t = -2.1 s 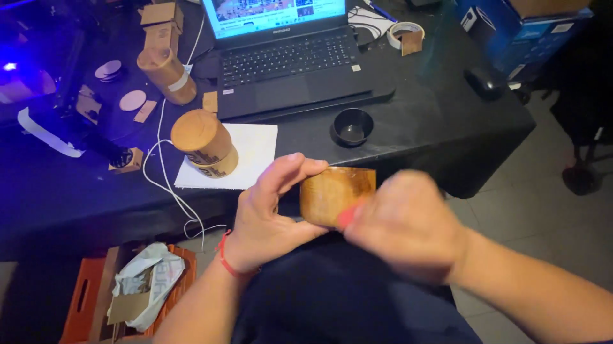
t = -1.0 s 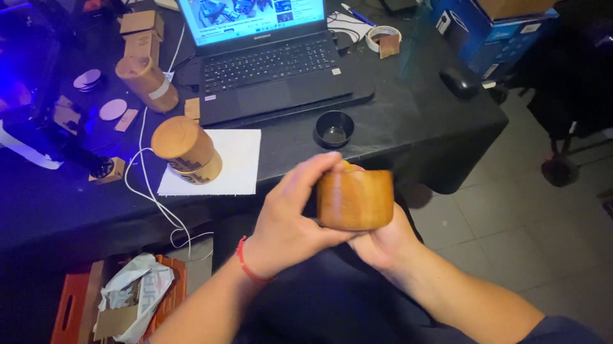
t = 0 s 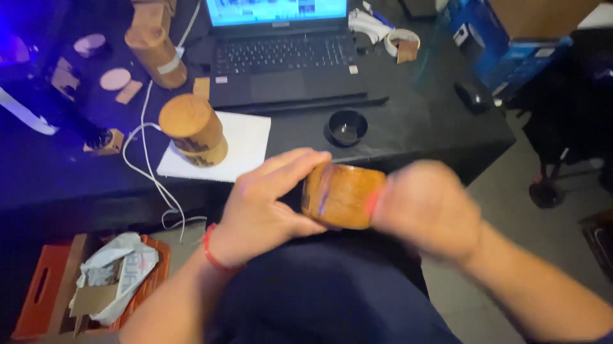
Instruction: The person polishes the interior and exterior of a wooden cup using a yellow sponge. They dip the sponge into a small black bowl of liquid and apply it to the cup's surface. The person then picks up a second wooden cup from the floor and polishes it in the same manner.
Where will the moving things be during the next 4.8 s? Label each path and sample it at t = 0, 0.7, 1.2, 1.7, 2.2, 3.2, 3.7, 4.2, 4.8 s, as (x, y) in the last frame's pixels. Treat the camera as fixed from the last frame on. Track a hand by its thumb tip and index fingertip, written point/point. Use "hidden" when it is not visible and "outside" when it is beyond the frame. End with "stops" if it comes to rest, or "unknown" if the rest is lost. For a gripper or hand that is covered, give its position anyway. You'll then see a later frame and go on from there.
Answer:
dark glossy engraved wooden cup: (343, 196) (334, 191) (316, 169) (319, 160) (350, 161) (380, 149) (387, 148) (404, 129) (520, 4)
yellow and pink sponge: (374, 204) (351, 185) (396, 185) (358, 198) (367, 208) (382, 225) (385, 233) (390, 216) (467, 124)
left hand: (328, 231)/(323, 159) (340, 215)/(340, 160) (324, 216)/(321, 142) (286, 193)/(359, 159) (348, 211)/(339, 141) (381, 177)/(371, 130) (389, 180)/(406, 99) (395, 159)/(417, 128) (514, 71)/(535, 13)
right hand: (379, 213)/(379, 213) (348, 189)/(376, 220) (393, 185)/(390, 176) (352, 212)/(356, 211) (344, 196)/(352, 210) (403, 179)/(362, 208) (417, 175)/(355, 203) (416, 167)/(371, 190) (515, 76)/(474, 51)

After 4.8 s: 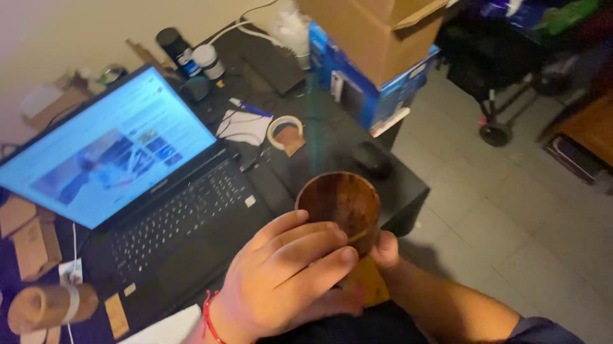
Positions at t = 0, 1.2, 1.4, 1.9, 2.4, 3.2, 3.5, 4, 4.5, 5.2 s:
dark glossy engraved wooden cup: (338, 212) hidden outside outside outside outside outside outside hidden hidden
yellow and pink sponge: (366, 283) outside outside outside outside outside outside outside (440, 134) (440, 134)
right hand: (388, 201)/(341, 179) outside outside outside outside outside outside outside (537, 111)/(541, 117) (526, 153)/(521, 158)

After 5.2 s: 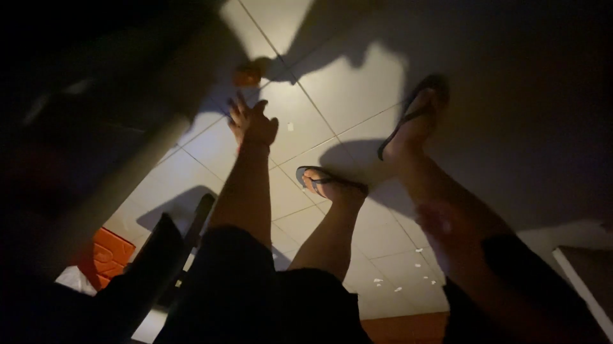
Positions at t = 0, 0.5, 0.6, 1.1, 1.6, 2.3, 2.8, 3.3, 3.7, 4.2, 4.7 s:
yellow and pink sponge: (247, 76) (190, 53) (222, 135) outside outside outside outside outside outside outside outside
left hand: (275, 119)/(265, 106) (223, 101)/(198, 61) (235, 156)/(211, 132) outside outside outside outside outside outside outside outside
right hand: (397, 204)/(401, 195) (397, 204)/(405, 189) (378, 208)/(384, 190) outside outside outside outside outside outside outside outside

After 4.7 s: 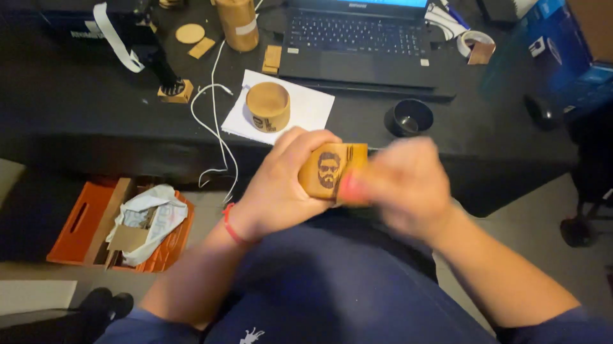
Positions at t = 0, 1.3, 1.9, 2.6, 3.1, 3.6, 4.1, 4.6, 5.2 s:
yellow and pink sponge: (352, 187) (354, 193) (360, 198) (360, 213) (358, 167) (397, 145) (378, 167) (398, 162) (367, 227)
light wooden cup with engraved face: (333, 172) (337, 173) (334, 178) (314, 188) (337, 207) (364, 173) (346, 184) (351, 169) (337, 195)
left hand: (336, 203)/(342, 143) (338, 198)/(330, 155) (345, 204)/(317, 178) (315, 233)/(307, 161) (322, 233)/(336, 165) (360, 204)/(341, 133) (357, 211)/(330, 171) (357, 204)/(344, 134) (355, 238)/(339, 166)
right hand: (360, 194)/(351, 184) (360, 198)/(347, 188) (365, 219)/(355, 205) (382, 213)/(353, 199) (377, 181)/(352, 159) (412, 171)/(387, 146) (386, 194)/(367, 182) (396, 180)/(387, 165) (376, 229)/(361, 207)

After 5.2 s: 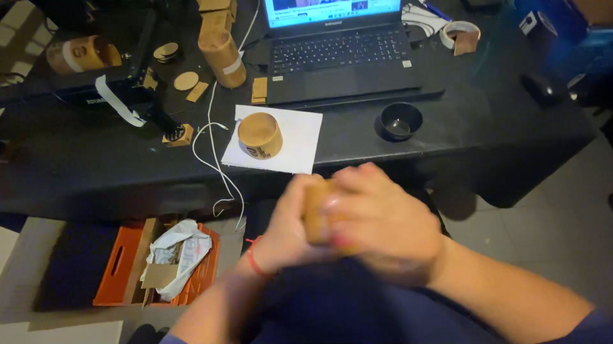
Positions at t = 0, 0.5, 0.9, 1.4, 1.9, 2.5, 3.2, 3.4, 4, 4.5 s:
yellow and pink sponge: (343, 243) (372, 202) (303, 230) (339, 271) (378, 198) (374, 175) (370, 226) (324, 237) (357, 183) (381, 144)
light wooden cup with engraved face: (324, 212) (320, 217) (314, 242) (303, 197) (324, 212) (336, 194) (330, 181) (320, 177) (341, 171) (347, 170)
left hand: (344, 252)/(322, 184) (323, 264)/(298, 207) (338, 246)/(333, 199) (288, 240)/(312, 177) (324, 256)/(300, 189) (353, 223)/(329, 184) (351, 218)/(304, 152) (330, 197)/(301, 163) (344, 201)/(324, 155) (364, 203)/(315, 128)
right hand: (352, 243)/(335, 224) (377, 224)/(367, 197) (316, 231)/(300, 216) (325, 256)/(337, 248) (385, 201)/(367, 193) (374, 202)/(364, 195) (370, 236)/(372, 224) (320, 247)/(318, 234) (361, 165)/(364, 152) (377, 153)/(372, 146)

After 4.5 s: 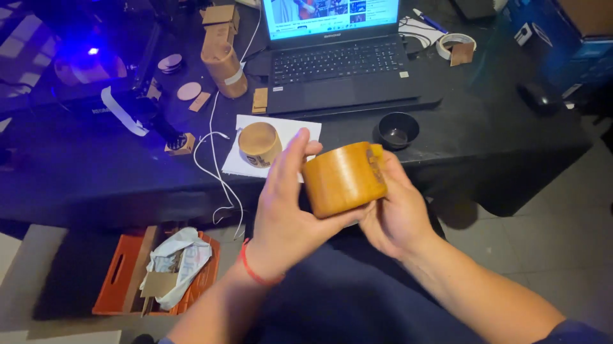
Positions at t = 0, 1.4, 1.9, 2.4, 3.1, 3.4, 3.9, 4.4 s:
yellow and pink sponge: (377, 153) (385, 170) (422, 107) (390, 135) (417, 111) (356, 142) (359, 174) (354, 177)
light wooden cup with engraved face: (344, 179) (341, 198) (346, 200) (346, 192) (361, 163) (355, 154) (353, 170) (344, 171)
left hand: (361, 211)/(312, 138) (354, 247)/(302, 153) (358, 233)/(335, 176) (356, 223)/(335, 169) (372, 192)/(349, 142) (372, 178)/(341, 129) (364, 195)/(344, 145) (356, 184)/(344, 147)
right hand: (373, 162)/(369, 155) (384, 192)/(393, 166) (427, 115)/(423, 102) (396, 134)/(394, 129) (423, 107)/(424, 106) (369, 150)/(368, 146) (369, 182)/(364, 179) (357, 191)/(363, 191)

